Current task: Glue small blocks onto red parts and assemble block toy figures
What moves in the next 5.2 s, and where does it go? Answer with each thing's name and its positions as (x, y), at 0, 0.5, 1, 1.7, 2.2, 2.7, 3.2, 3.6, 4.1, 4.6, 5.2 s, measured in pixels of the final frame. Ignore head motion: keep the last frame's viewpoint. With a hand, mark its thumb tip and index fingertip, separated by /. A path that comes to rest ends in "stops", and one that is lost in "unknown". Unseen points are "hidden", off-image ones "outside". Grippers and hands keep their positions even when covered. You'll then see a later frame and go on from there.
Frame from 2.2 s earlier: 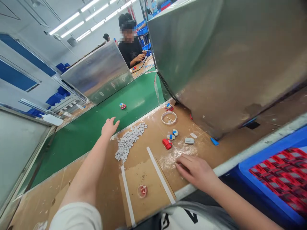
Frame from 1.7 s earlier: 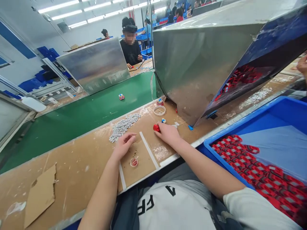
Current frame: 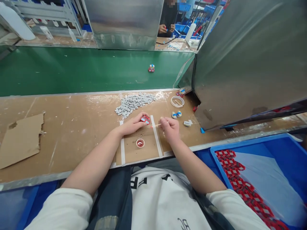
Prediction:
red plastic toy body: (145, 119) (143, 124) (143, 124) (144, 124) (144, 125) (143, 121) (137, 114) (136, 114) (139, 117) stops
thin wooden glue stick: (157, 125) (155, 122) (152, 122) (151, 123) (152, 123) (141, 142) stops
small grey block: hidden hidden hidden hidden hidden hidden (145, 103) (146, 109) (145, 114) (144, 116) (141, 117)
left hand: (148, 124)/(149, 120) (146, 130)/(145, 123) (147, 130)/(145, 122) (147, 130)/(144, 122) (148, 130)/(144, 122) (147, 128)/(144, 121) (144, 119)/(141, 112) (144, 118)/(141, 111) (145, 121)/(144, 114) (144, 122)/(143, 115) (142, 121)/(142, 114)
right hand: (159, 120)/(164, 130) (157, 118)/(162, 127) (153, 117)/(159, 126) (151, 119)/(157, 127) (152, 119)/(158, 127) (140, 141)/(148, 142) (145, 105)/(145, 106) (145, 109)/(147, 110) (146, 114)/(144, 115) (144, 117)/(143, 118) (143, 118)/(143, 122)

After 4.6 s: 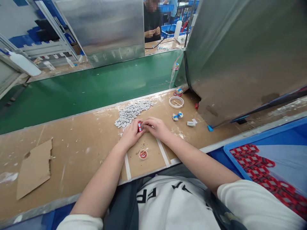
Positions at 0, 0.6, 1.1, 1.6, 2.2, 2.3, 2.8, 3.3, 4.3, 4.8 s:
red plastic toy body: (140, 127) (138, 127) (139, 128) (139, 128) (137, 125) (137, 125) (136, 122) (137, 125) (145, 130) (145, 131)
thin wooden glue stick: (143, 154) (143, 154) (143, 154) (143, 154) (143, 154) (143, 154) (143, 154) (146, 147) (153, 131) (153, 127)
left hand: (144, 130)/(142, 124) (141, 131)/(141, 123) (140, 131)/(141, 125) (140, 131)/(141, 125) (138, 130)/(139, 124) (138, 130)/(138, 124) (140, 127)/(139, 118) (135, 127)/(140, 121) (150, 138)/(148, 127) (151, 138)/(148, 129)
right hand: (143, 125)/(142, 127) (142, 128)/(143, 131) (142, 131)/(144, 134) (141, 130)/(145, 134) (140, 130)/(143, 133) (140, 130)/(142, 133) (144, 149)/(153, 148) (139, 154)/(146, 153) (155, 123)/(162, 132) (153, 121)/(160, 129)

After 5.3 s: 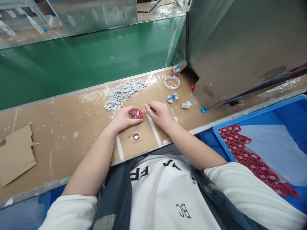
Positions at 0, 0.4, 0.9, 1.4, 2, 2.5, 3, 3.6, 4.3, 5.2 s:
thin wooden glue stick: (145, 110) (145, 112) (144, 109) (138, 134) (136, 134) (141, 128) (145, 109) stops
right hand: (144, 105)/(153, 113) (143, 107)/(153, 114) (142, 107)/(153, 114) (135, 132)/(145, 134) (133, 134)/(145, 135) (139, 122)/(151, 127) (145, 104)/(153, 112) stops

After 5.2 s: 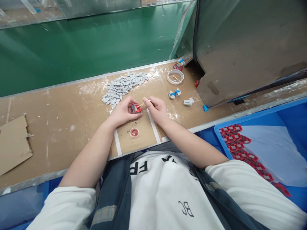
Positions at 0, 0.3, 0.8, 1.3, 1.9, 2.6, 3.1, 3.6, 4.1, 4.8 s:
red plastic toy body: (136, 109) (136, 109) (136, 109) (135, 108) (135, 108) (134, 106) (133, 104) (132, 102) (121, 107) (124, 109)
blue, white and yellow block piece: (172, 95) (172, 95) (172, 95) (172, 95) (172, 95) (172, 95) (171, 95) (160, 98) (137, 102) (130, 105)
thin wooden glue stick: (143, 104) (143, 105) (142, 103) (143, 103) (144, 105) (139, 125) (134, 132) stops
left hand: (142, 116)/(136, 106) (142, 116)/(135, 106) (142, 116)/(136, 107) (142, 115)/(136, 106) (142, 115)/(136, 106) (141, 114)/(135, 104) (140, 111)/(134, 102) (138, 110)/(135, 99) (115, 96)/(129, 110) (121, 94)/(127, 113)
right hand: (144, 99)/(152, 108) (143, 100)/(151, 109) (143, 99)/(153, 108) (146, 97)/(153, 107) (144, 99)/(152, 108) (139, 122)/(147, 125) (163, 96)/(166, 95) (157, 104)/(156, 95) (135, 112)/(127, 99) (128, 111)/(123, 104)

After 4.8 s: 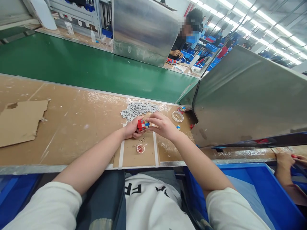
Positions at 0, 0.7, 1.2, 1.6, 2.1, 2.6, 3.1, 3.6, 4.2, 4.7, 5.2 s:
red plastic toy body: (141, 125) (145, 122) (157, 140) (178, 173) (210, 214) (216, 209) (207, 200) (204, 193) (203, 199) (203, 200) (202, 197)
blue, white and yellow block piece: (147, 125) (147, 118) (173, 133) (226, 181) outside outside (291, 227) (267, 213) (270, 215) (272, 217) (269, 213)
left hand: (144, 114)/(141, 129) (150, 122)/(146, 117) (160, 150)/(144, 133) (196, 207)/(163, 163) outside/(194, 195) outside/(198, 191) outside/(191, 189) (238, 229)/(193, 184) outside/(190, 185) (221, 227)/(189, 186) (221, 226)/(186, 182)
right hand: (146, 128)/(143, 122) (146, 125)/(144, 115) (158, 146)/(162, 128) (170, 179)/(179, 159) outside/(203, 186) outside/(209, 186) (203, 222)/(201, 183) (204, 212)/(194, 178) (204, 218)/(196, 179) (207, 219)/(198, 180) (211, 223)/(198, 179)

